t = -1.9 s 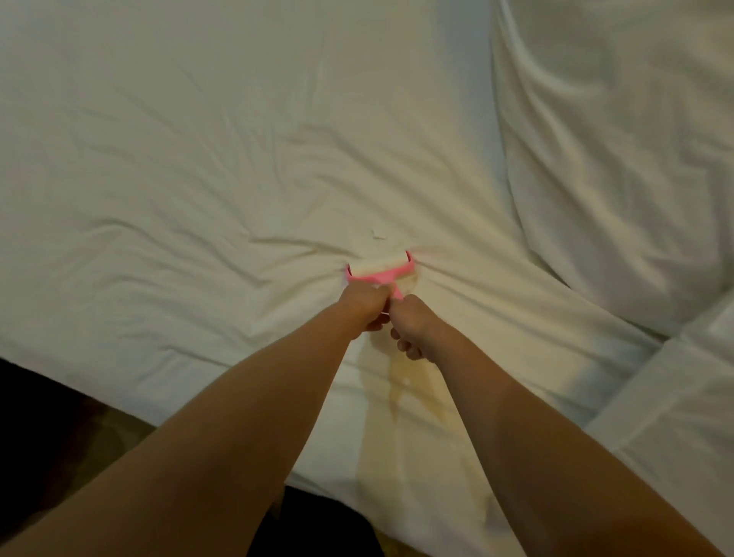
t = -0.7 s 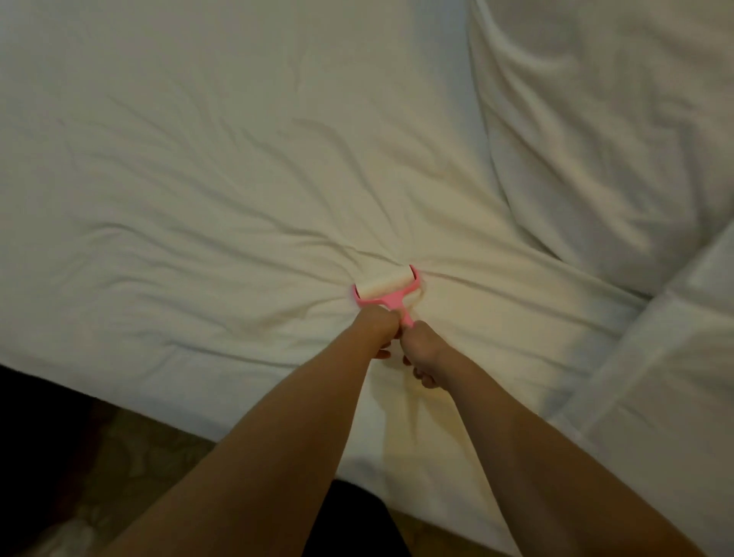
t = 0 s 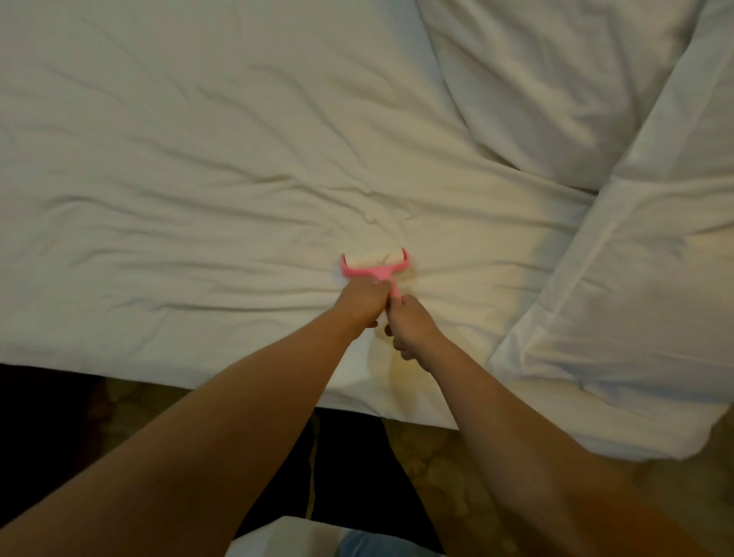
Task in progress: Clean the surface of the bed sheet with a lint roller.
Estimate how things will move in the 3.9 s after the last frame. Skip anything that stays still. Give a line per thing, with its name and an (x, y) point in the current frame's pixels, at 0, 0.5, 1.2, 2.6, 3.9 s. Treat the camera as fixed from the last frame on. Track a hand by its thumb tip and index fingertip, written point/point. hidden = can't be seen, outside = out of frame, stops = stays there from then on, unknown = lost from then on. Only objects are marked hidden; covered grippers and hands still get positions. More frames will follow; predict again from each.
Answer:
pink lint roller: (377, 269) (356, 230) (361, 228) outside hidden
left hand: (389, 293)/(400, 293) (363, 251)/(366, 262) (372, 256)/(374, 261) (17, 447)/(50, 424) unknown
right hand: (392, 288)/(384, 310) (365, 252)/(356, 275) (374, 257)/(366, 273) (24, 451)/(60, 479) unknown

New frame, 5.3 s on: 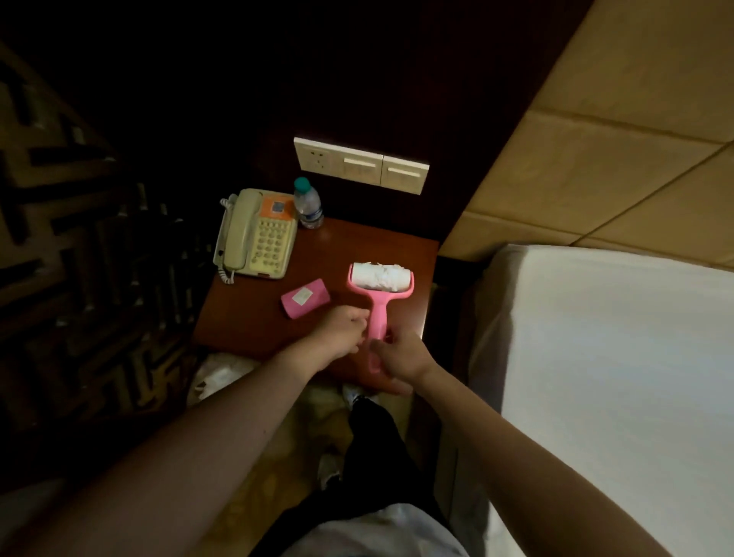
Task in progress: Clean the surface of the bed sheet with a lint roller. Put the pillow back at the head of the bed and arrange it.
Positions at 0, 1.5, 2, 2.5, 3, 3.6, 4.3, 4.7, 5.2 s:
pink lint roller: (380, 295) (367, 287) (366, 343) stops
left hand: (362, 321)/(380, 315) (323, 290)/(325, 283) (171, 380)/(166, 365) outside unknown
right hand: (375, 344)/(375, 346) (342, 284)/(338, 284) (177, 355)/(174, 352) outside unknown

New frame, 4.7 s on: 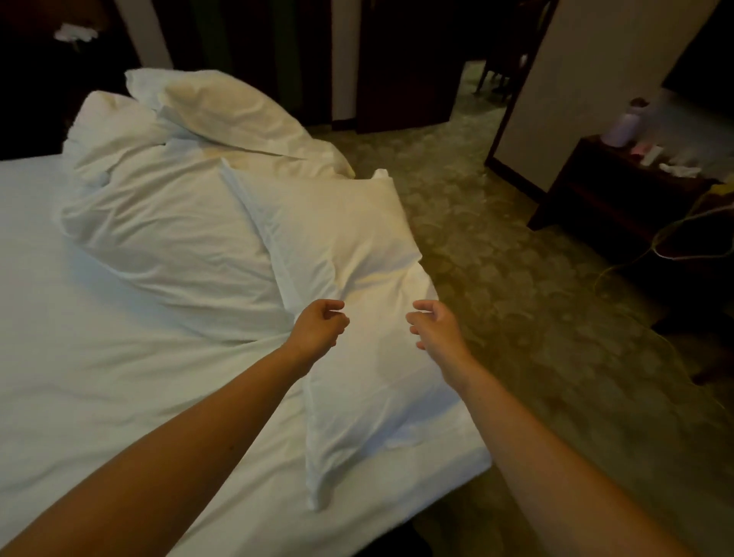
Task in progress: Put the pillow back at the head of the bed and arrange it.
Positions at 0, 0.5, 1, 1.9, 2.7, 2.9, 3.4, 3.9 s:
white pillow: (356, 293) (361, 284) (357, 292) (306, 347) outside outside hidden outside
left hand: (345, 318)/(342, 306) (360, 277)/(326, 282) (337, 282)/(321, 297) (157, 335)/(173, 336) unknown
right hand: (408, 314)/(412, 304) (402, 271)/(417, 259) (398, 266)/(407, 269) (343, 243)/(331, 262) outside unknown

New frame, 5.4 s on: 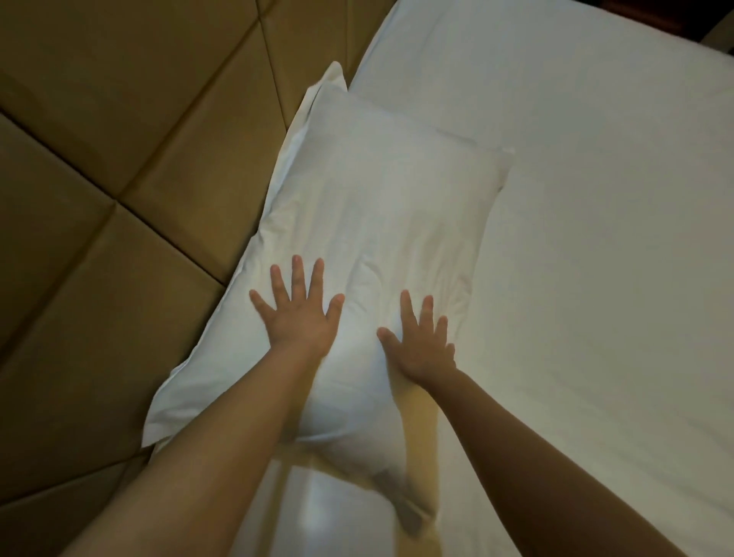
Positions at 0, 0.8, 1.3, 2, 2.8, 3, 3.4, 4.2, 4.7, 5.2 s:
white pillow: (356, 276) (364, 251) stops
left hand: (341, 294)/(315, 258) outside unknown
right hand: (380, 324)/(407, 291) outside unknown

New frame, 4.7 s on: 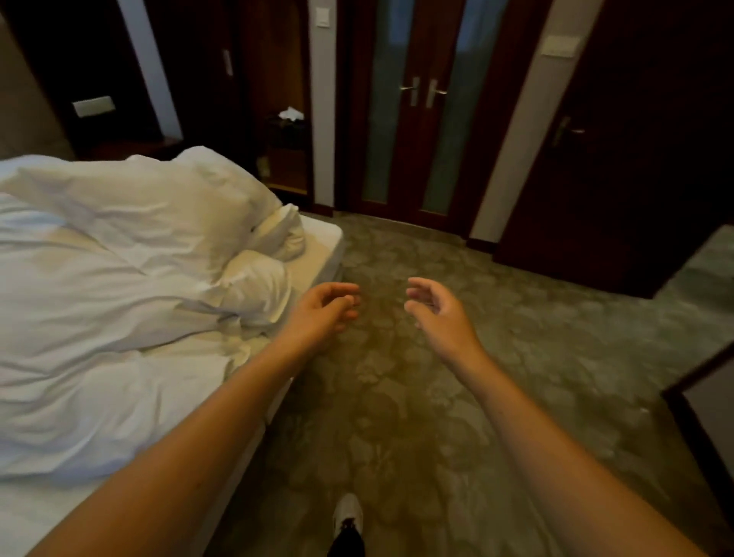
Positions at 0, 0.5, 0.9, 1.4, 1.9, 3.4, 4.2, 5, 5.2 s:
white pillow: (155, 212) (155, 212) (155, 212) (155, 212) (155, 212) (219, 198) (303, 135) (276, 103) (250, 98)
left hand: (348, 295)/(358, 288) (314, 188)/(319, 185) (297, 162)/(297, 161) (268, 154)/(262, 155) (234, 172)/(220, 186) (252, 205)/(251, 214) (280, 105)/(276, 116) (250, 73)/(247, 81) (220, 70)/(219, 78)
right hand: (404, 300)/(404, 279) (351, 187)/(349, 177) (318, 154)/(312, 147) (273, 137)/(262, 132) (224, 144)/(206, 139) (222, 158)/(228, 165) (291, 93)/(290, 107) (263, 69)/(266, 83) (235, 64)/(238, 78)

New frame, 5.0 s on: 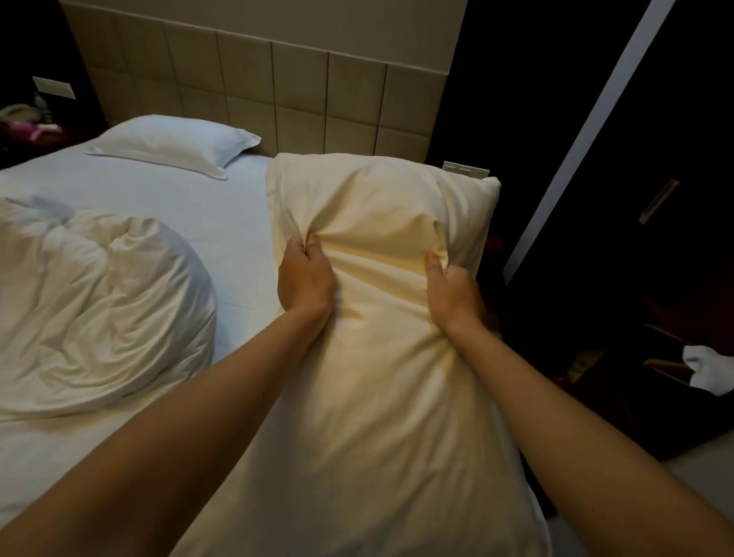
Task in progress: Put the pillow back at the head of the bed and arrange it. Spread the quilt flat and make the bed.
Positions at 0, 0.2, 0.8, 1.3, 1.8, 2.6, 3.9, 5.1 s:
white pillow: (378, 339) (390, 286) (379, 194) (351, 156) (313, 127) (304, 133) (299, 157) (299, 157)
left hand: (306, 233)/(314, 245) (327, 192)/(332, 205) (336, 123)/(341, 136) (312, 100)/(317, 111) (273, 83)/(278, 92) (272, 105)/(277, 108) (281, 135)/(276, 140) (290, 142)/(282, 147)
right hand: (430, 251)/(426, 283) (427, 202)/(425, 231) (402, 125)/(401, 146) (361, 96)/(362, 115) (316, 80)/(321, 97) (293, 94)/(300, 105) (294, 130)/(292, 135) (292, 122)/(280, 123)

